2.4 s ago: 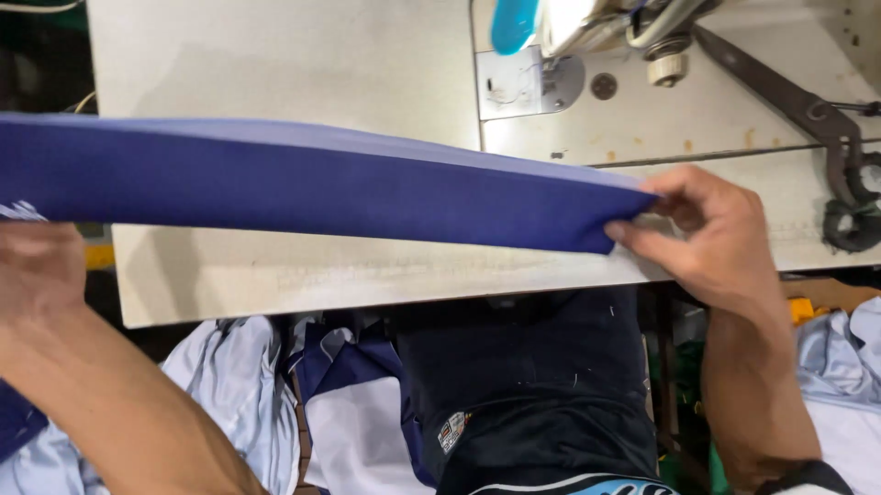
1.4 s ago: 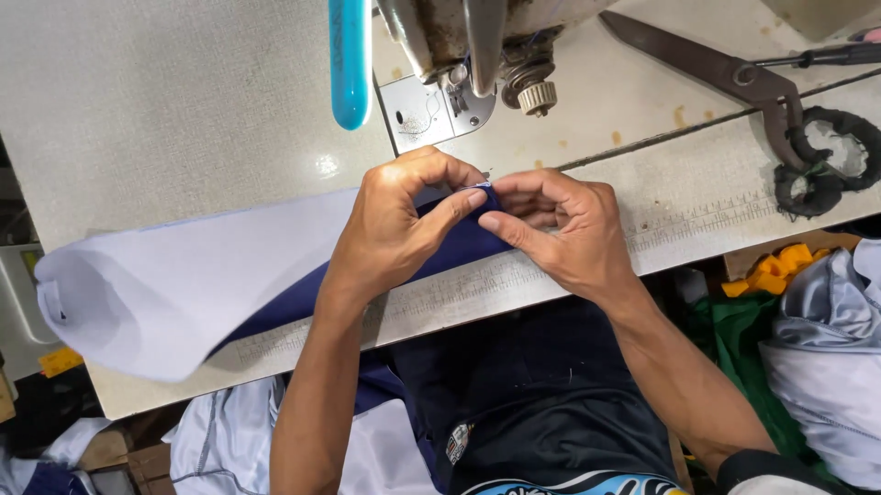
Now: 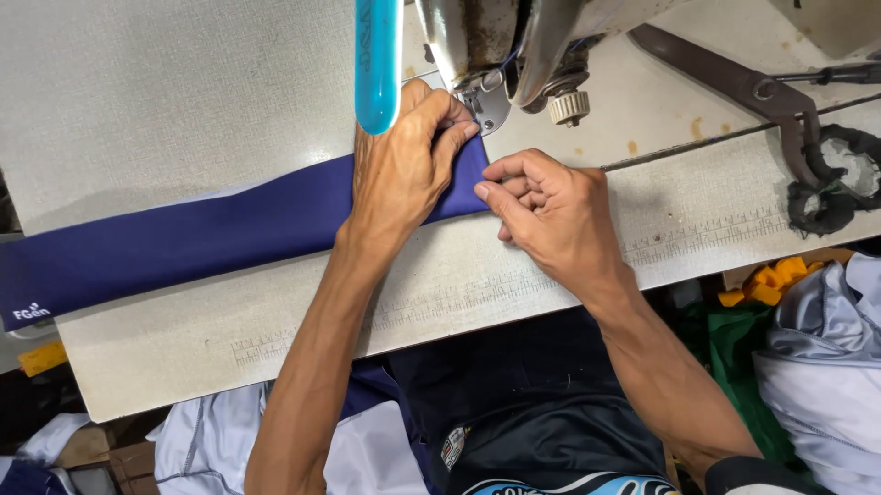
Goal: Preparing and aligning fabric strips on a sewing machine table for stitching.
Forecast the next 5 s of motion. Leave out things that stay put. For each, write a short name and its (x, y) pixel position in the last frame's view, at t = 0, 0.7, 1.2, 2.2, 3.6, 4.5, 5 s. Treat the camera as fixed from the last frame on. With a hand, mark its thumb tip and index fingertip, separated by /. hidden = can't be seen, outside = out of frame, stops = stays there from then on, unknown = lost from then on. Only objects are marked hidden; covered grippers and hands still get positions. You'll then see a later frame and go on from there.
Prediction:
folded navy-purple fabric strip with white logo: (241, 237) (237, 232) (237, 225) (240, 217) (214, 166) (185, 131) (191, 134)
left hand: (472, 119)/(458, 129) (471, 126)/(457, 128) (465, 150)/(465, 125) (479, 170)/(460, 116) (466, 145)/(415, 135) (441, 91)/(428, 81) (459, 108)/(417, 100)
right hand: (475, 191)/(481, 183) (492, 196)/(500, 200) (493, 194)/(508, 187) (494, 182)/(488, 169) (497, 164)/(482, 144) unknown

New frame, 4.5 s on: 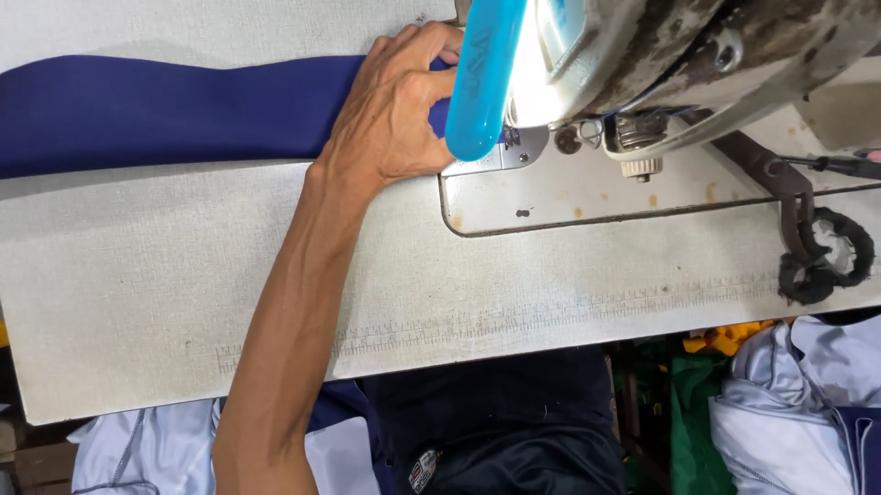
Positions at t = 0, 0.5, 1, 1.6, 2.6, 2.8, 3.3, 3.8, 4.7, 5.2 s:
folded navy-purple fabric strip with white logo: (213, 115) (220, 119) (271, 129) (484, 330) (496, 320) (494, 319) (490, 315) (493, 313) (484, 284) (482, 238)
left hand: (487, 119)/(476, 107) (501, 138)/(461, 123) (310, 142)/(276, 88) (466, 397)/(433, 408) (480, 393)/(481, 398) (483, 389)/(477, 417) (475, 396)/(442, 421) (520, 253)/(492, 159) (516, 264)/(487, 133) (512, 193)/(479, 52)

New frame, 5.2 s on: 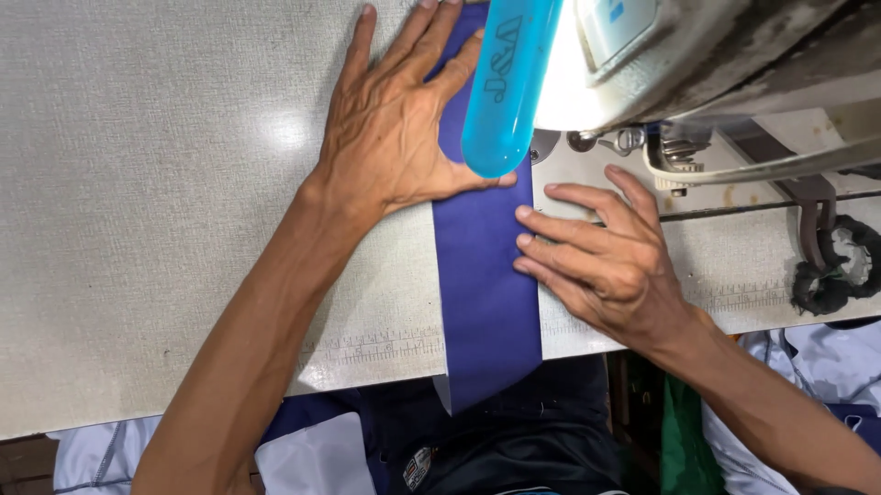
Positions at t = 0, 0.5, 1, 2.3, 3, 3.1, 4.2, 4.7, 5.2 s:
folded navy-purple fabric strip with white logo: (485, 234) (482, 199) (482, 217) (485, 217) (483, 185) (485, 181) (463, 118) (478, 178) (484, 186)
right hand: (513, 260)/(518, 244) (509, 227)/(513, 211) (514, 381)/(517, 376) (525, 377)/(527, 372) (527, 374)/(527, 361) (525, 359)/(525, 347) (515, 194)/(515, 183) (522, 296)/(522, 293) (530, 337)/(529, 330)

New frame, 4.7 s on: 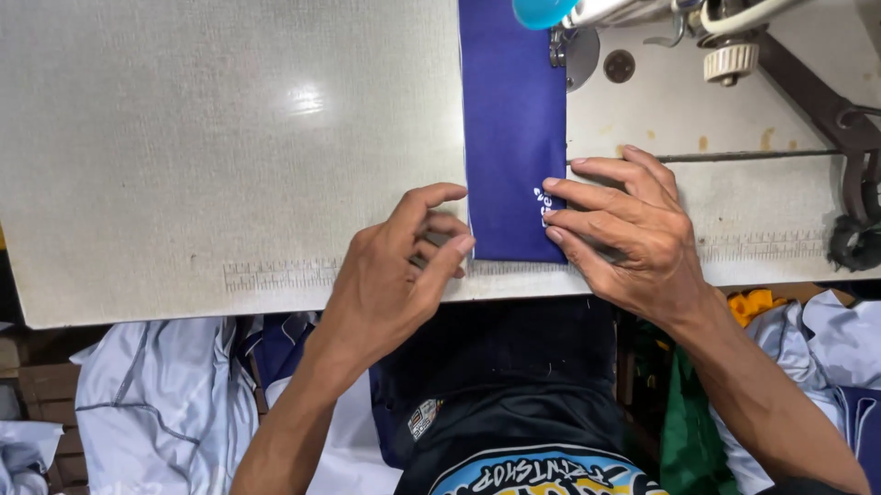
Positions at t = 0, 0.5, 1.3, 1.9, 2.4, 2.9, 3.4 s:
folded navy-purple fabric strip with white logo: (513, 96) (519, 107) (520, 100) (522, 84) (517, 97) (492, 24) outside
left hand: (469, 243)/(464, 196) (496, 255)/(483, 202) (488, 247)/(475, 210) (539, 245)/(542, 169) (534, 231)/(535, 154) (533, 176)/(534, 95) (536, 107)/(527, 35)
right hand: (546, 227)/(547, 222) (551, 270)/(552, 261) (560, 279)/(559, 271) (559, 284)/(559, 271) (557, 264)/(557, 253) (552, 208)/(551, 197) (548, 140)/(552, 125)

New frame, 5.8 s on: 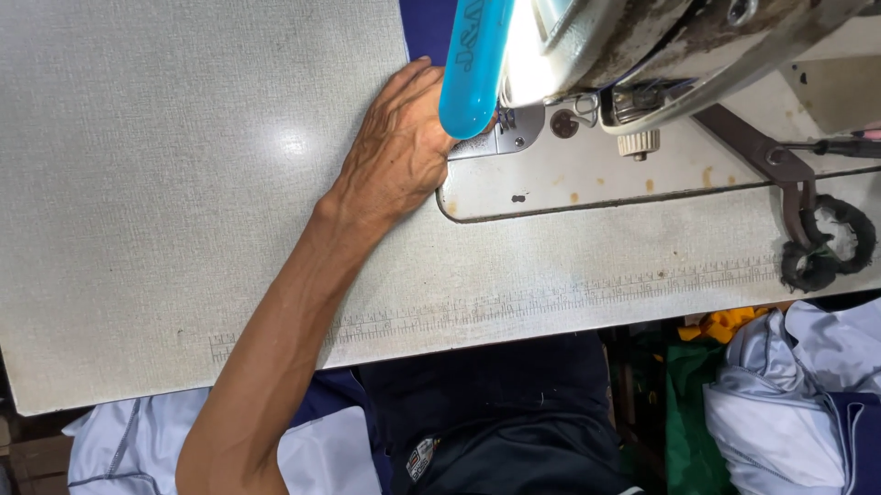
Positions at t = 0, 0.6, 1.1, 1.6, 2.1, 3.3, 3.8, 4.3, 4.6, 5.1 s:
folded navy-purple fabric strip with white logo: (429, 30) (427, 31) (428, 29) (422, 37) (390, 87) (374, 83) (375, 83) (384, 87) (379, 87) (374, 77)
left hand: (456, 107)/(475, 122) (457, 109)/(483, 122) (456, 112)/(489, 120) (445, 137)/(458, 116) (494, 244)/(487, 203) (474, 209)/(504, 183) (483, 218)/(502, 189) (488, 175)/(496, 193) (495, 187)/(493, 199) (478, 212)/(504, 194)

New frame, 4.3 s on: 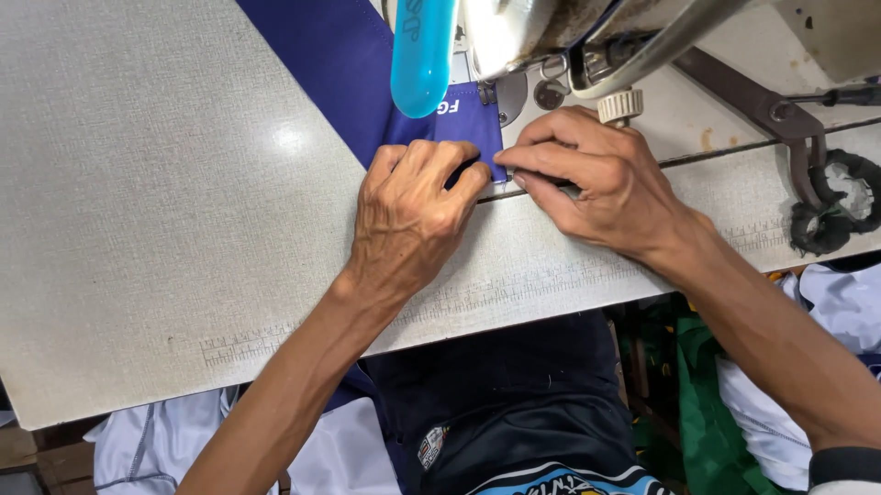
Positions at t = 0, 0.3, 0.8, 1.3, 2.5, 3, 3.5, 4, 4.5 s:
folded navy-purple fabric strip with white logo: (347, 66) (341, 66) (336, 56) (326, 46) (314, 10) (312, 6) (267, 34) (476, 296) (464, 228)
left hand: (466, 152)/(476, 171) (475, 164)/(473, 177) (460, 192)/(485, 171) (465, 172)/(476, 138) (456, 131)/(468, 102) (457, 134)/(471, 95) (338, 134)/(278, 67) (468, 244)/(464, 204) (477, 250)/(442, 120)
right hand: (512, 168)/(499, 154) (498, 173)/(493, 164) (541, 188)/(498, 181) (532, 158)/(491, 147) unknown

